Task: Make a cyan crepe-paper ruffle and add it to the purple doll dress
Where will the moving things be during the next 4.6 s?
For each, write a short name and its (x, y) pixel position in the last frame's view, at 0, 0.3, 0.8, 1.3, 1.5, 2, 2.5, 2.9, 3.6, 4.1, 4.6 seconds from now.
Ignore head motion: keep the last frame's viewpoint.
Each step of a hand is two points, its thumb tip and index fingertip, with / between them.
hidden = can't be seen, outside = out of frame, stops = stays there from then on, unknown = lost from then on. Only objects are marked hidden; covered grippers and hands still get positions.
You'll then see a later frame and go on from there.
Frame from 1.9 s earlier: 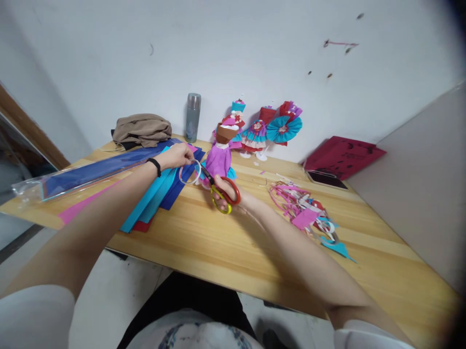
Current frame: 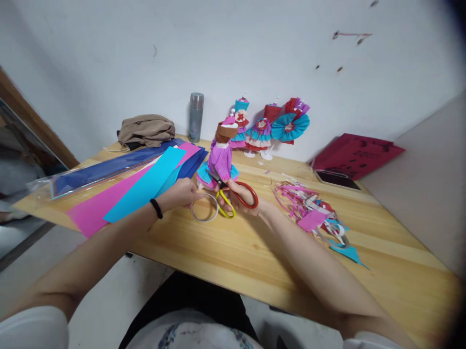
scissors with red and yellow handles: (229, 193) (229, 191) (231, 190) (232, 188) (234, 188) (235, 189) (238, 190) (238, 191) (238, 189) (239, 187) (248, 193)
left hand: (204, 195)/(192, 200) (203, 165)/(200, 178) (202, 163)/(200, 164) (205, 171)/(208, 166) (207, 170)/(209, 164) (211, 158)/(208, 162) (203, 162)/(199, 166) (201, 167)/(201, 179) unknown
right hand: (229, 180)/(216, 192) (228, 179)/(216, 191) (229, 177)/(217, 192) (234, 177)/(218, 192) (235, 176)/(219, 192) (238, 178)/(222, 191) (241, 180)/(226, 195) (242, 180)/(225, 194) (242, 180)/(225, 193) (246, 176)/(226, 191) unknown

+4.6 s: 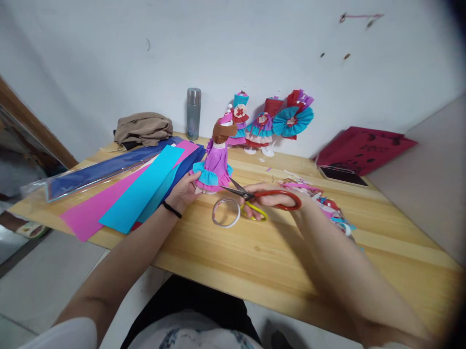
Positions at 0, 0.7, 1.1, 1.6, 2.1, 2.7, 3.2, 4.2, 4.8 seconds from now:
scissors with red and yellow handles: (246, 195) (261, 205) (272, 203) (276, 219) (266, 269) (270, 240) stops
thin white tape roll: (226, 212) (226, 212) (233, 210) (233, 215) (243, 221) (248, 206) (260, 209) (262, 191) (266, 192)
left hand: (206, 170)/(205, 173) (200, 183)/(196, 182) (235, 223)/(220, 227) (238, 232)/(225, 236) (258, 231)/(256, 232) (255, 194)/(255, 205) (280, 203)/(275, 214) (285, 212)/(273, 218) (274, 207)/(269, 217)

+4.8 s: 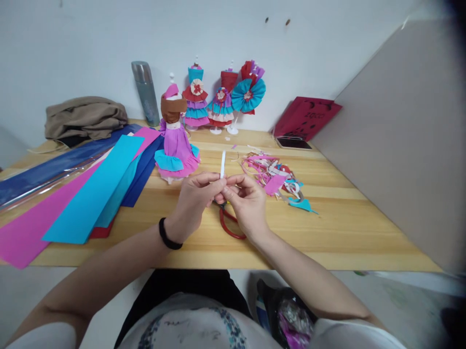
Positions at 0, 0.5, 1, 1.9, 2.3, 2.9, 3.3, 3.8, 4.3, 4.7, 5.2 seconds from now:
thin white tape roll: (223, 169) (222, 174) (215, 175) (214, 179) (223, 187) (219, 182) (220, 185) (218, 185) (217, 183) (217, 180) (218, 186)
left hand: (229, 182)/(225, 192) (221, 188)/(220, 198) (215, 191)/(203, 201) (216, 194)/(207, 208) (221, 193)/(223, 201) (217, 187)/(218, 180) (214, 183)/(215, 189) (211, 184)/(216, 179) (214, 190)/(218, 194) (214, 191)/(218, 198) (217, 196)/(219, 205)
right hand: (217, 184)/(225, 184) (230, 185)/(221, 185) (229, 192)/(224, 194) (228, 194)/(227, 197) (224, 189)/(223, 193) (225, 184)/(226, 189) (221, 186)/(223, 192) (222, 187)/(224, 193) (221, 187)/(222, 193) (221, 192)/(219, 192) (223, 196)/(226, 196)

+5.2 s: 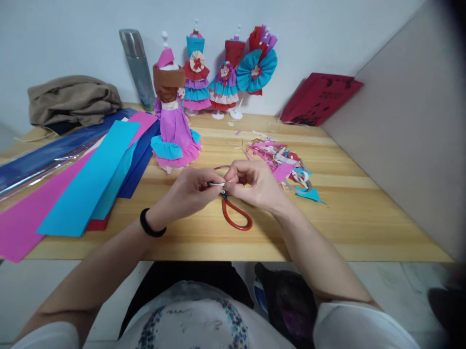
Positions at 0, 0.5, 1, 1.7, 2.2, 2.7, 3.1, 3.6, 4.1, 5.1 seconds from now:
scissors with red and yellow handles: (232, 206) (232, 206) (232, 206) (232, 206) (232, 206) (232, 206) (232, 206) (235, 201) (262, 193) (262, 165)
thin white tape roll: (221, 175) (220, 172) (217, 170) (218, 174) (217, 174) (209, 178) (216, 163) (213, 161) (212, 159) (214, 151)
left hand: (220, 187)/(222, 197) (224, 189)/(223, 196) (221, 186)/(220, 198) (217, 184)/(212, 196) (218, 183)/(216, 196) (217, 183)/(219, 184) (205, 170)/(208, 172) (204, 166)/(206, 168) (205, 166)/(207, 169) (194, 164)/(200, 165)
right hand: (226, 187)/(230, 186) (225, 188)/(226, 188) (228, 188)/(222, 188) (227, 181)/(223, 186) (229, 181)/(227, 187) (259, 155)/(262, 158) (258, 162)/(258, 166) (245, 207)/(228, 190) (257, 192)/(251, 187) (254, 152)/(252, 162)

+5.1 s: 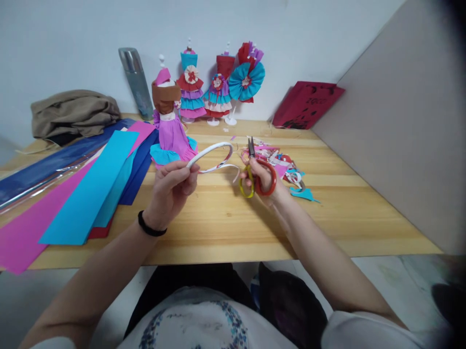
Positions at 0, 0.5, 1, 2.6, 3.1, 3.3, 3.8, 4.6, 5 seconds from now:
scissors with red and yellow handles: (254, 169) (248, 195) (250, 185) (236, 188) (228, 195) stops
thin white tape roll: (210, 157) (211, 159) (211, 160) (200, 197) (200, 195) (199, 195) (197, 191) stops
short white tape strip: hidden hidden (234, 175) (234, 155) (231, 167) (231, 167) (231, 167) hidden hidden
left hand: (192, 170)/(197, 170) (197, 171)/(201, 170) (197, 171)/(201, 171) (189, 210)/(194, 217) (193, 205)/(199, 209) (194, 205)/(202, 205) (183, 209)/(191, 201) (147, 112)/(149, 116) (165, 131)/(150, 130)
right hand: (247, 157)/(247, 166) (248, 173)/(224, 196) (240, 166)/(234, 182) (235, 173)/(230, 174) (209, 196)/(204, 200) (206, 204)/(202, 210) (208, 201)/(202, 206) (185, 147)/(185, 139) (192, 140)/(187, 143)

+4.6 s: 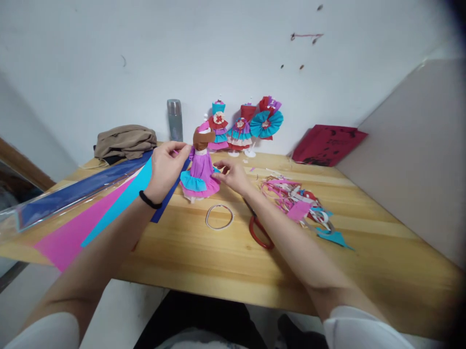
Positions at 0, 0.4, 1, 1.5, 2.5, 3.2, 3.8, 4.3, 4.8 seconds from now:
left hand: (189, 147)/(189, 149) (199, 162)/(188, 159) (205, 168)/(192, 162) (204, 169)/(192, 164) (201, 170)/(191, 168) (200, 170)/(190, 167) unknown
right hand: (212, 175)/(212, 168) (218, 169)/(213, 171) (217, 170)/(212, 166) (214, 170)/(213, 165) (210, 170)/(210, 168) (209, 169)/(214, 170) (212, 172)/(208, 173) (217, 171)/(211, 169) (201, 111)/(197, 113)

